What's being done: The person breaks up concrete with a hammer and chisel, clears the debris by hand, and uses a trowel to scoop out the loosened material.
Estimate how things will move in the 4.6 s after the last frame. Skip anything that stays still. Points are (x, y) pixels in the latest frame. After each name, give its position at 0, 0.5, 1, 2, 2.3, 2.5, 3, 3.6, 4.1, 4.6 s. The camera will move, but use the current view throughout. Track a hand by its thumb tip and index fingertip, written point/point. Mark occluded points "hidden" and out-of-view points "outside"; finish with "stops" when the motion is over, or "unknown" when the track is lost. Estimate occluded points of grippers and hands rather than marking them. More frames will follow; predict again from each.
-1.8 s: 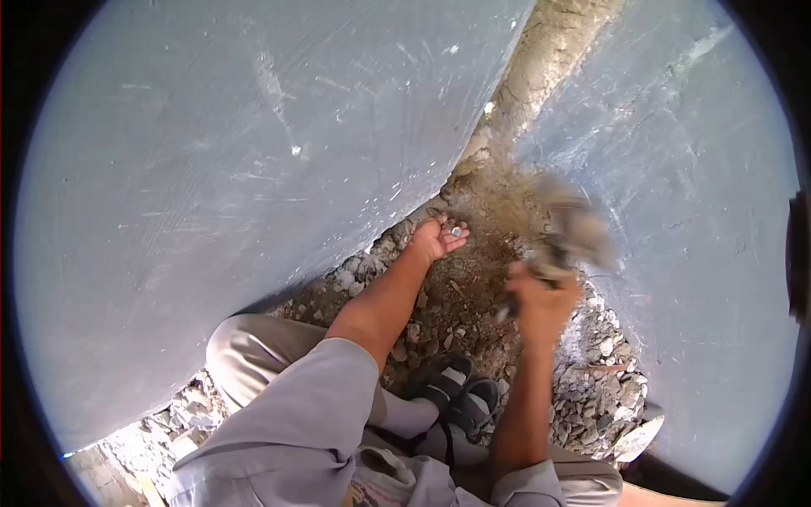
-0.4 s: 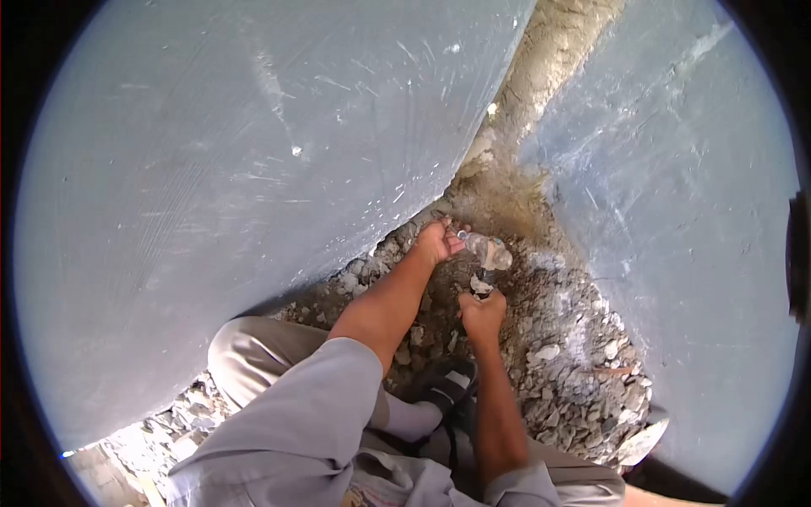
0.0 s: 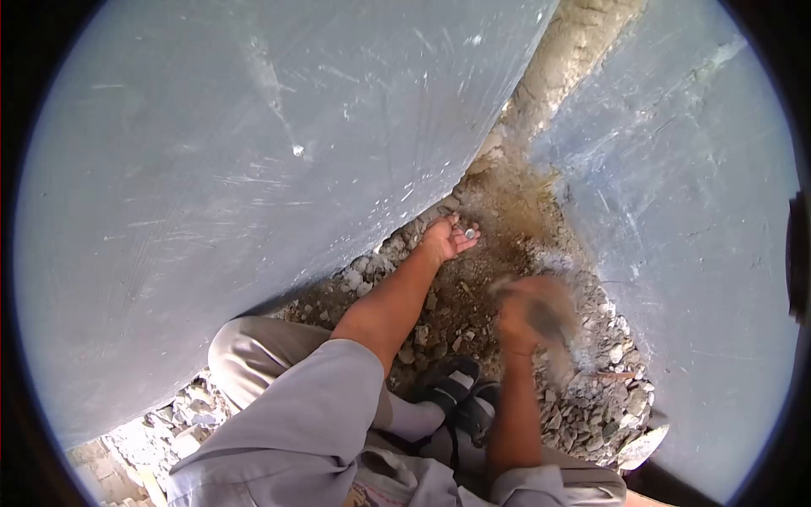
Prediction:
claw hammer with black wrapped handle: (545, 319) (575, 350) (622, 366) (679, 324) (492, 277) (657, 301) (555, 253) (586, 236) (567, 240) (544, 247)
steel chisel: (463, 229) (462, 229) (462, 231) (463, 231) (460, 231) (464, 229) (464, 230) (460, 232) (454, 232) (444, 236)
left hand: (454, 213)/(464, 221) (454, 214)/(463, 219) (453, 216)/(461, 221) (456, 214)/(464, 222) (453, 227)/(461, 232) (454, 213)/(463, 220) (461, 213)/(468, 221) (460, 217)/(465, 223) (463, 217)/(451, 228) (454, 225)/(436, 228)
right hand: (519, 283)/(519, 282) (539, 282)/(544, 277) (593, 296)/(597, 287) (619, 278)/(619, 268) (473, 304)/(480, 297) (596, 274)/(605, 270) (540, 264)/(544, 258) (560, 241)/(563, 240) (540, 247)/(545, 242) (524, 259)/(526, 254)

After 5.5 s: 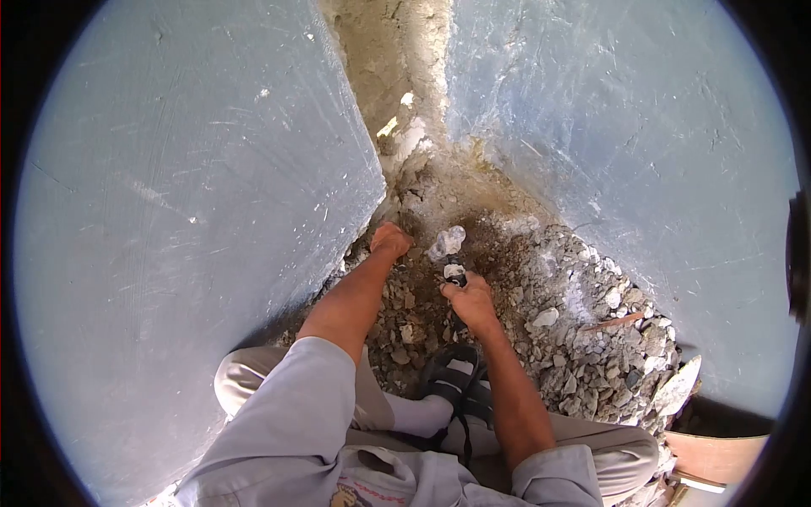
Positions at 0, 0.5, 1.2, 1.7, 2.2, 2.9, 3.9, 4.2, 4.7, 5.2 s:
claw hammer with black wrapped handle: (452, 266) (422, 279) (465, 268) (498, 233) (501, 240) (459, 252) (457, 242) (555, 191) (489, 213) (465, 242)
steel chisel: (398, 232) (397, 238) (401, 224) (414, 247) (440, 258) (430, 227) stops
left hand: (411, 238)/(396, 239) (400, 244)/(387, 238) (419, 238)/(414, 237) (421, 236)/(423, 248) (440, 244)/(448, 248) (425, 212)/(431, 210) stops
right hand: (447, 285)/(455, 285) (419, 299)/(426, 289) (457, 280)/(466, 280) (481, 245)/(488, 241) (480, 251)/(491, 248) (446, 267)/(451, 262) (444, 266)/(450, 257) (502, 206)/(513, 193) (466, 233)/(472, 223) (447, 261)/(454, 252)

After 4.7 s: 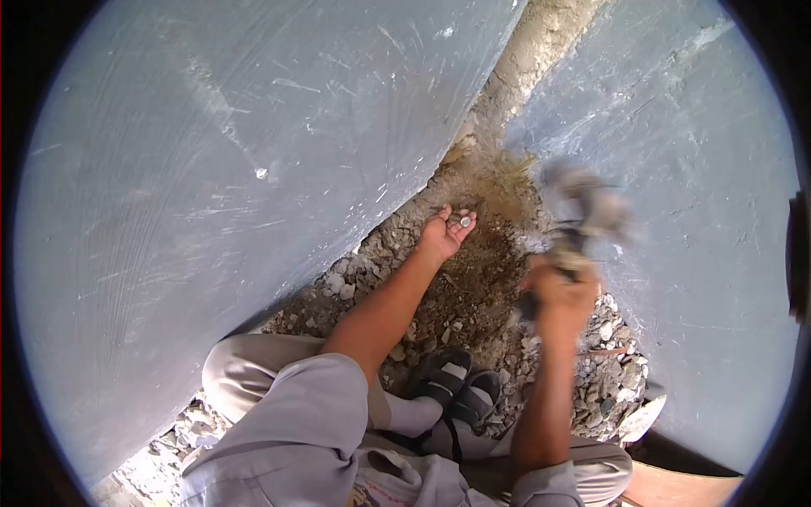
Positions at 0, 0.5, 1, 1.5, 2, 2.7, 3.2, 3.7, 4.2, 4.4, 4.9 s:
claw hammer with black wrapped handle: (570, 247) (517, 260) (491, 269) (482, 267) (491, 279) (520, 274) (601, 295) (592, 269) (526, 266) (599, 303) (544, 267)
steel chisel: (457, 219) (457, 222) (456, 226) (449, 237) (452, 233) (452, 243) (464, 234) (475, 231) (458, 244) (465, 229) (462, 228)
left hand: (447, 206)/(454, 208) (448, 209)/(453, 210) (447, 209)/(454, 213) (441, 219)/(449, 222) (443, 217)/(454, 221) (456, 243)/(459, 247) (456, 218)/(468, 222) (468, 217)/(477, 220) (458, 232)/(467, 237) (460, 212)/(469, 216) (458, 211)/(466, 215)
right hand: (544, 260)/(550, 251) (495, 275)/(501, 266) (469, 285)/(477, 279) (467, 283)/(472, 276) (475, 286)/(481, 281) (500, 284)/(506, 280) (563, 279)/(577, 274) (563, 269)/(564, 267) (508, 277)/(513, 273) (565, 272)/(569, 271) (509, 270)/(516, 267)

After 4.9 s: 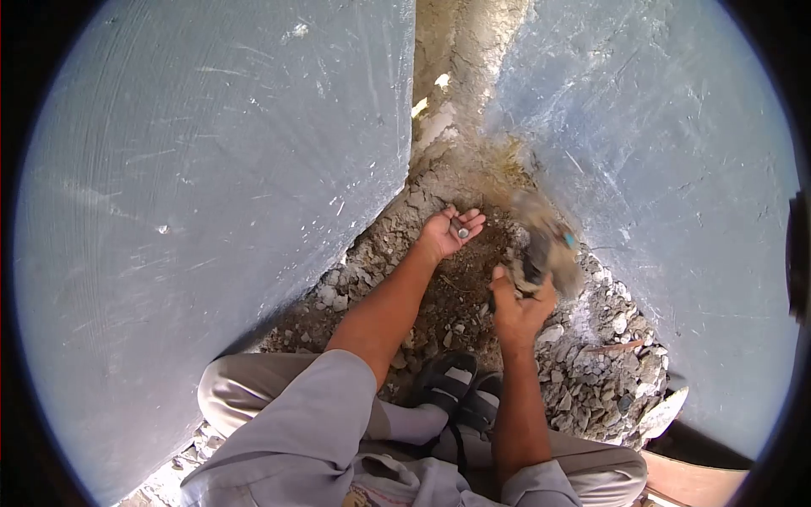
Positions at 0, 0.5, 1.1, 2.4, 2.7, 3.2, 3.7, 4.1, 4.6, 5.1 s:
claw hammer with black wrapped handle: (535, 264) (500, 265) (524, 266) (582, 279) (535, 256) (557, 267) (519, 271) (545, 271) (584, 293) (535, 276)
steel chisel: (455, 226) (448, 235) (461, 222) (480, 206) (472, 209) (471, 217) (464, 231) (449, 249) (458, 243) (456, 207)
left hand: (449, 207)/(457, 212) (448, 214)/(452, 220) (461, 230)/(456, 243) (464, 197)/(477, 195) (461, 201)/(473, 198) (460, 205)/(476, 205) (465, 232)/(474, 241) (453, 250)/(460, 255) (464, 230)/(469, 231) (471, 199)/(476, 201)
right hand: (496, 271)/(503, 267) (477, 277)/(486, 268) (503, 275)/(509, 271) (537, 259)/(547, 253) (509, 265)/(515, 255) (525, 265)/(533, 259) (501, 279)/(508, 283) (526, 278)/(529, 279) (562, 290)/(567, 288) (522, 279)/(527, 276)

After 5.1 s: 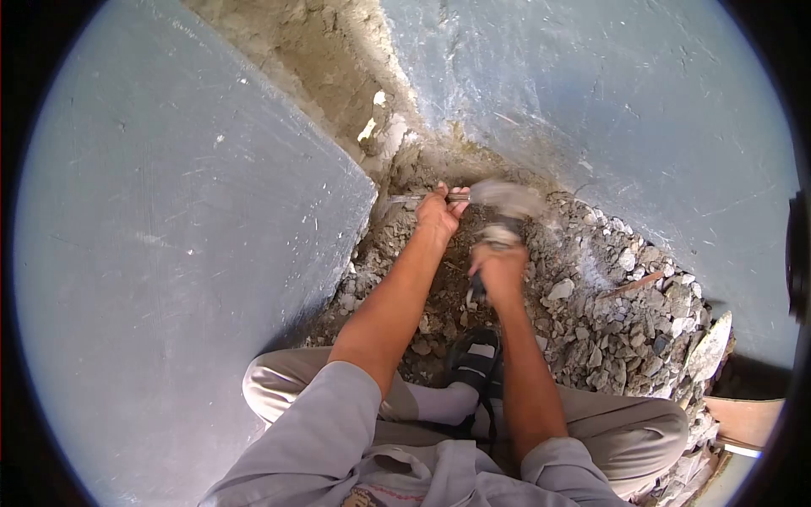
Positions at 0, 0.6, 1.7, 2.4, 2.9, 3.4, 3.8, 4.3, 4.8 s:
claw hammer with black wrapped handle: (501, 233) (482, 239) (476, 250) (503, 224) (476, 240) (460, 246) (582, 268) (535, 213) (538, 220)
steel chisel: (431, 198) (427, 201) (430, 201) (425, 208) (425, 207) (422, 207) (424, 198) (425, 226) (435, 224)
left hand: (442, 186)/(447, 187) (431, 190)/(435, 187) (428, 185)/(431, 183) (422, 196)/(427, 195) (422, 194)/(427, 195) (419, 194)/(424, 193) (412, 189)/(423, 188) (431, 221)/(436, 221) (435, 214)/(440, 212)
right hand: (487, 239)/(493, 236) (462, 257)/(466, 252) (456, 259)/(458, 252) (479, 237)/(490, 225) (455, 256)/(461, 242) (441, 259)/(446, 253) (517, 222)/(511, 227) (503, 225)/(513, 214) (511, 228)/(520, 221)

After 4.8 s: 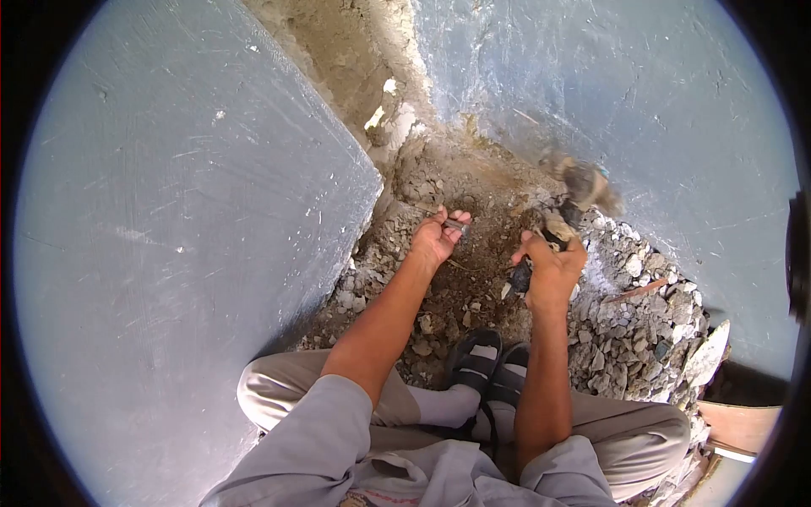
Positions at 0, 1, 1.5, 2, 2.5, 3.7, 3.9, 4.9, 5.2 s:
claw hammer with black wrapped handle: (561, 224) (487, 251) (476, 260) (470, 256) (500, 255) (460, 252) (470, 246) (480, 236) (551, 265)
steel chisel: (441, 221) (437, 228) (432, 220) (436, 223) (435, 212) (425, 225) (430, 253) (431, 205) (424, 198)
left hand: (441, 210)/(446, 208) (436, 214)/(441, 213) (428, 208)/(434, 206) (436, 211)/(443, 208) (430, 203)/(439, 200) (430, 209)/(437, 206) (428, 229)/(434, 229) (421, 194)/(429, 191) (413, 190)/(420, 188)
right hand: (533, 231)/(542, 224) (466, 265)/(471, 258) (455, 276)/(462, 267) (453, 270)/(459, 266) (485, 256)/(489, 250) (451, 273)/(455, 269) (460, 268)/(464, 262) (461, 256)/(469, 249) (490, 225)/(495, 222)

